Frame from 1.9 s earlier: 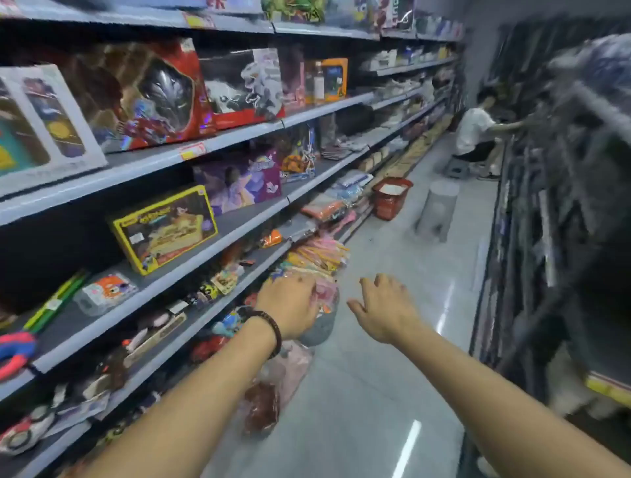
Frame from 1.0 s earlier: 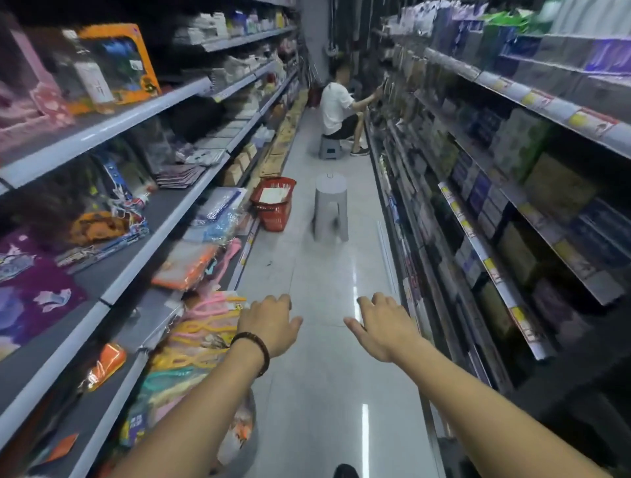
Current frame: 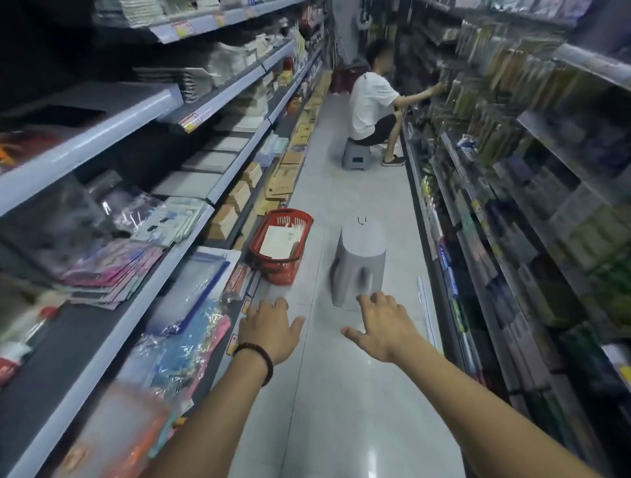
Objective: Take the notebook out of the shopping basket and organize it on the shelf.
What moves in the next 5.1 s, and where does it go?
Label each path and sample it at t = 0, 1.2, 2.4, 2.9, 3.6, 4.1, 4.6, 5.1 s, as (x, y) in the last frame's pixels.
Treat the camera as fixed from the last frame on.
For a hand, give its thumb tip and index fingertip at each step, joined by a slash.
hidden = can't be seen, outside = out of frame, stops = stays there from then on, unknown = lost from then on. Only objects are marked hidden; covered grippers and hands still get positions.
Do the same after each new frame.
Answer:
white notebook: hidden hidden hidden hidden hidden hidden (272, 225) (284, 217)
left hand: (302, 316)/(285, 310) (273, 180)/(267, 181) (272, 184)/(263, 189) (284, 220)/(276, 224) (297, 223)/(291, 224) (287, 235)/(289, 239) (290, 240)/(288, 246) (284, 238)/(281, 236)
right hand: (343, 326)/(362, 302) (286, 180)/(290, 176) (284, 181)/(274, 179) (290, 214)/(280, 211) (296, 217)/(288, 215) (293, 228)/(293, 229) (285, 226)/(289, 229) (291, 221)/(289, 219)

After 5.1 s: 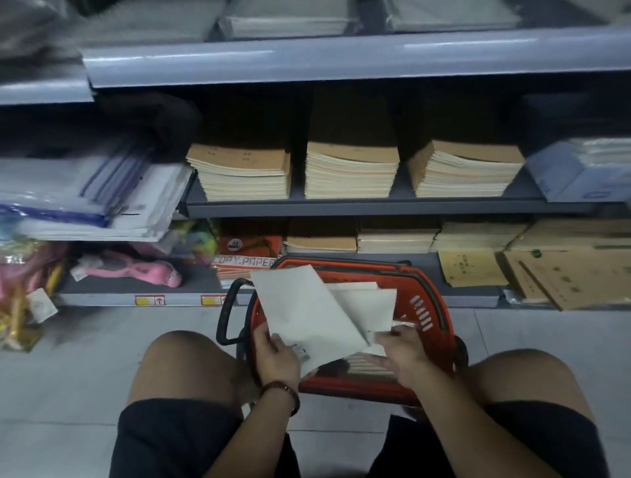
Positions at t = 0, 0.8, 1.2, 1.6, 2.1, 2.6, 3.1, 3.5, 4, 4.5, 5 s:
white notebook: (306, 317) (322, 238) (368, 134) (464, 41) (462, 19) outside outside outside stops
white notebook: (370, 313) (406, 244) (571, 127) outside outside outside hidden hidden hidden hidden hidden
white notebook: (350, 286) (350, 286) (350, 286) (350, 286) (350, 286) (350, 286) (350, 286) (350, 286) (350, 286) (333, 308) (336, 308)
left hand: (274, 334)/(278, 323) (349, 269)/(324, 242) (423, 182)/(390, 137) (462, 14)/outside outside outside (517, 89)/(535, 111) (410, 204)/(414, 220) (324, 319)/(325, 325) (332, 332)/(314, 324) (335, 325)/(329, 321)
right hand: (373, 337)/(375, 329) (455, 304)/(453, 267) (597, 248)/(593, 246) outside outside outside outside outside/(617, 109) (368, 316)/(373, 329) (360, 322)/(374, 323) (351, 326)/(349, 327)

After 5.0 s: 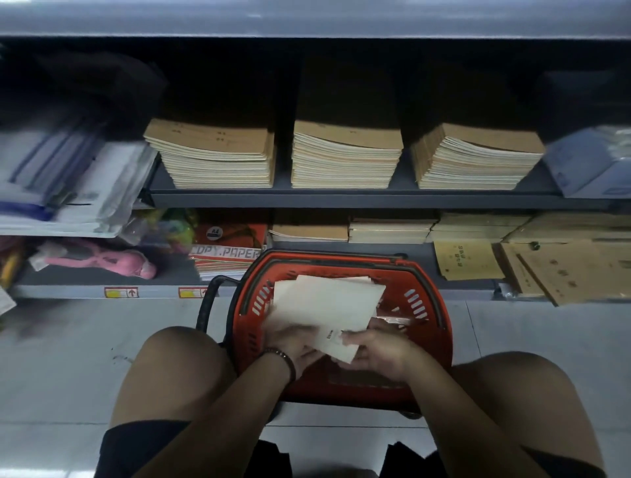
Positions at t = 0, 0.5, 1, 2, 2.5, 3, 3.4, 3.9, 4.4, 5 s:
white notebook: (325, 310) (281, 312) (274, 319) (435, 294) (384, 213) (426, 32) outside outside outside outside
white notebook: (286, 291) (334, 312) (347, 314) (520, 227) (597, 201) outside hidden outside hidden hidden
left hand: (324, 330)/(317, 324) (258, 309)/(261, 298) (248, 313)/(252, 300) (489, 248)/(400, 186) (474, 205)/(436, 162) (551, 64)/outside outside outside unknown
right hand: (342, 333)/(339, 332) (344, 321)/(381, 313) (393, 317)/(385, 304) (552, 319)/(530, 278) outside/(610, 347) outside unknown

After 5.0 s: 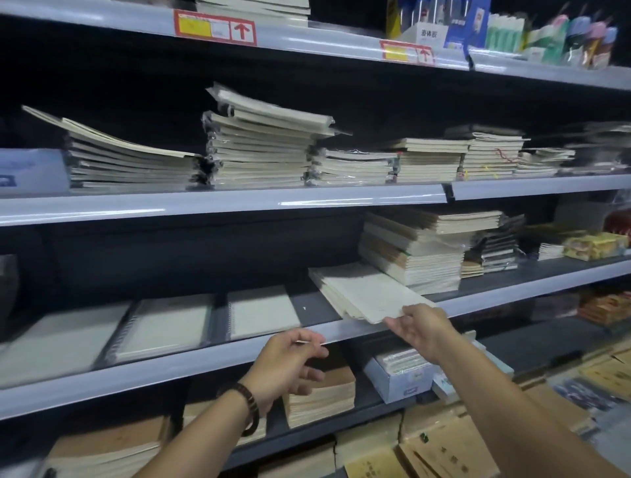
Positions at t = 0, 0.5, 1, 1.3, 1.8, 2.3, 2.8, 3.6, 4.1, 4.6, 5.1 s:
white notebook: (375, 294) (373, 308) (373, 308) (373, 308) (373, 308) (373, 308) (373, 308) (373, 308) (373, 308) (373, 308) hidden
white notebook: outside outside outside outside outside outside outside outside (224, 445) (285, 331) (309, 309)
white notebook: hidden hidden hidden hidden outside outside outside outside (295, 413) (373, 279) (372, 292)
left hand: (317, 342)/(323, 342) outside outside outside outside outside outside outside (208, 475)/(218, 442) (242, 347)/(256, 327) (279, 307)/(290, 294)
right hand: (402, 313)/(402, 311) (308, 455)/(308, 468) outside outside outside outside outside outside (371, 442)/(358, 433) (423, 288)/(417, 289) (395, 318)/(395, 296)

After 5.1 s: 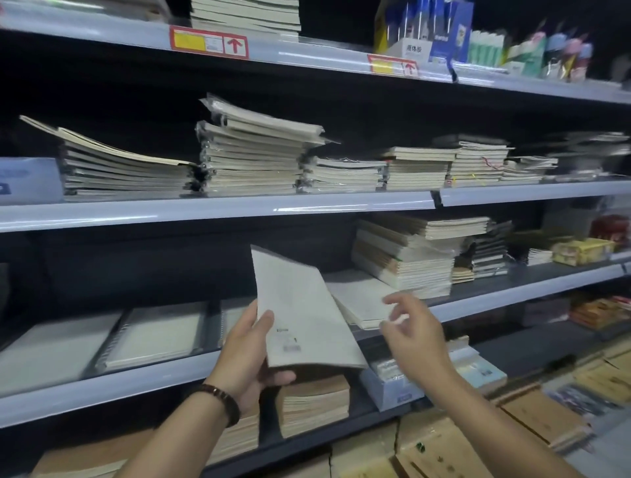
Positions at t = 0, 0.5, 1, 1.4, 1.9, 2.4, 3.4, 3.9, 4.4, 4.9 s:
white notebook: (301, 313) (353, 267) (368, 295) stops
left hand: (270, 311)/(281, 298) (330, 298)/(340, 295) (307, 379)/(316, 389) outside outside outside outside outside outside outside
right hand: (385, 321)/(385, 300) (387, 293)/(379, 299) (403, 310)/(396, 323) outside outside outside outside outside outside outside

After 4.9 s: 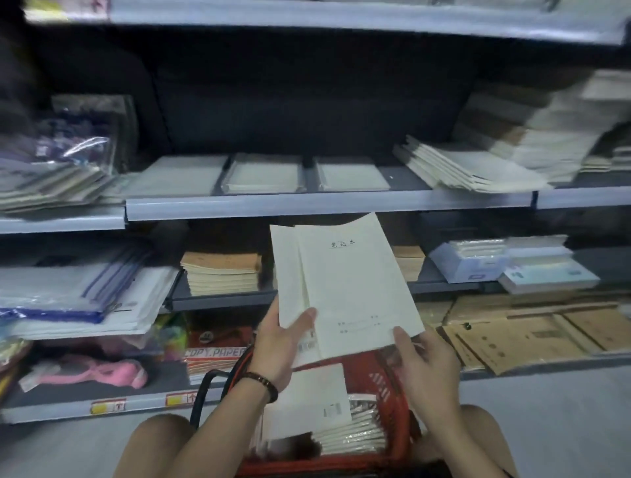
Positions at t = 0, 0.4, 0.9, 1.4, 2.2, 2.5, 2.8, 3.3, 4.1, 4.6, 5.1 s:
white notebook: (288, 286) (341, 222) (383, 188) (409, 143) (490, 165) (490, 165) (490, 165) hidden hidden hidden hidden
white notebook: (355, 286) (455, 180) (497, 149) (515, 136) hidden hidden hidden hidden hidden hidden hidden
white notebook: (306, 401) (306, 401) (306, 401) (306, 401) (306, 401) (306, 401) (306, 401) (304, 368) (287, 369) (271, 373) (290, 389)
white notebook: hidden hidden hidden hidden hidden hidden hidden hidden (321, 379) (314, 392) (296, 366)
left hand: (313, 313)/(305, 291) (332, 258)/(336, 214) (374, 210)/(382, 170) (428, 155)/(432, 112) (407, 207)/(413, 213) (367, 283)/(367, 286) (298, 359)/(302, 363) (300, 410)/(297, 420) (290, 398)/(284, 384) (256, 389)/(254, 383) (269, 382)/(270, 381)
right hand: (399, 328)/(393, 333) (510, 226)/(498, 224) (537, 165)/(532, 177) (446, 189)/(439, 156) (526, 194)/(517, 201) (423, 268)/(420, 272) (350, 359)/(355, 370) (332, 396)/(342, 399) (342, 400)/(340, 405) (334, 399)/(340, 400) (330, 386)/(316, 373)

